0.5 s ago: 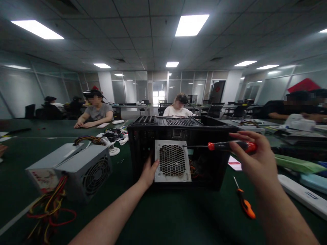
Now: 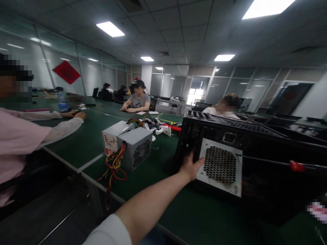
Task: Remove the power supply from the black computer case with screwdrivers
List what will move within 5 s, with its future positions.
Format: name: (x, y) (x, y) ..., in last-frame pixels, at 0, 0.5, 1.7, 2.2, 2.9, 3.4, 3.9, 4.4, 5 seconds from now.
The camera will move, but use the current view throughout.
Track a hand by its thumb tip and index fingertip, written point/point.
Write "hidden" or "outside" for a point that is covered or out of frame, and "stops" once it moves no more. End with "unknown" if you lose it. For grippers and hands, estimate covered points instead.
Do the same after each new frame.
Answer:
red and black screwdriver: (309, 168) (295, 158) (302, 149) (291, 153) (295, 151) (297, 150) (297, 154) (294, 158) hidden

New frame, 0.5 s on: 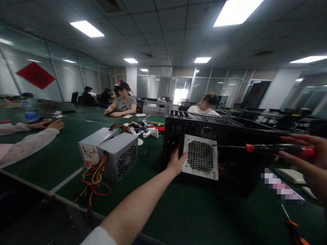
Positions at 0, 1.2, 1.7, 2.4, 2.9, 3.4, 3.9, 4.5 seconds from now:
red and black screwdriver: (262, 148) (265, 140) (258, 145) (260, 143) (262, 141) (262, 145) (260, 149) hidden
right hand: (275, 146)/(288, 139) (268, 140)/(260, 130) (264, 128)/(254, 122) (268, 140)/(263, 132) (277, 139)/(273, 133) (280, 135)/(286, 136) (288, 154)/(283, 142) unknown

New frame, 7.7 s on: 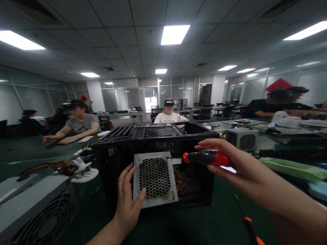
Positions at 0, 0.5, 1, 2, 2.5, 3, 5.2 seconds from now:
red and black screwdriver: (194, 157) (191, 152) (196, 156) (198, 150) (191, 161) (192, 155) (196, 152)
left hand: (140, 185)/(133, 167) (139, 188)/(133, 174) (140, 187)/(134, 172) (140, 187)/(133, 171) (140, 188)/(132, 171) (134, 186)/(132, 171) (132, 174)/(138, 171)
right hand: (206, 162)/(197, 146) (201, 143)/(198, 140) (206, 154)/(204, 149) (210, 136)/(208, 137) (209, 168)/(201, 166) (201, 145)/(202, 143) (207, 156)/(203, 143)

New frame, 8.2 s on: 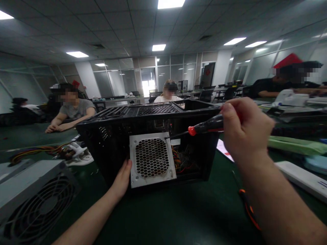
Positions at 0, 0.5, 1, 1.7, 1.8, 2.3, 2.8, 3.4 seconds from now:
right hand: (224, 107)/(219, 115) (221, 133)/(216, 125) (213, 122)/(212, 107) (217, 110)/(212, 111) (212, 115)/(208, 114) (211, 121)/(214, 121) (219, 137)/(212, 123) (213, 112)/(203, 115)

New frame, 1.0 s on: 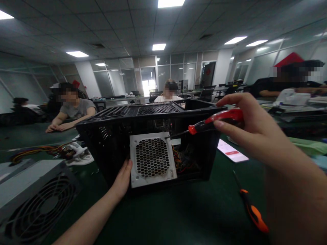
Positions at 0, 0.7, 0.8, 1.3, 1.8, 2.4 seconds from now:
right hand: (214, 121)/(213, 106) (218, 109)/(213, 110) (213, 114)/(209, 113) (212, 121)/(215, 120) (221, 136)/(213, 122) (215, 111)/(204, 114)

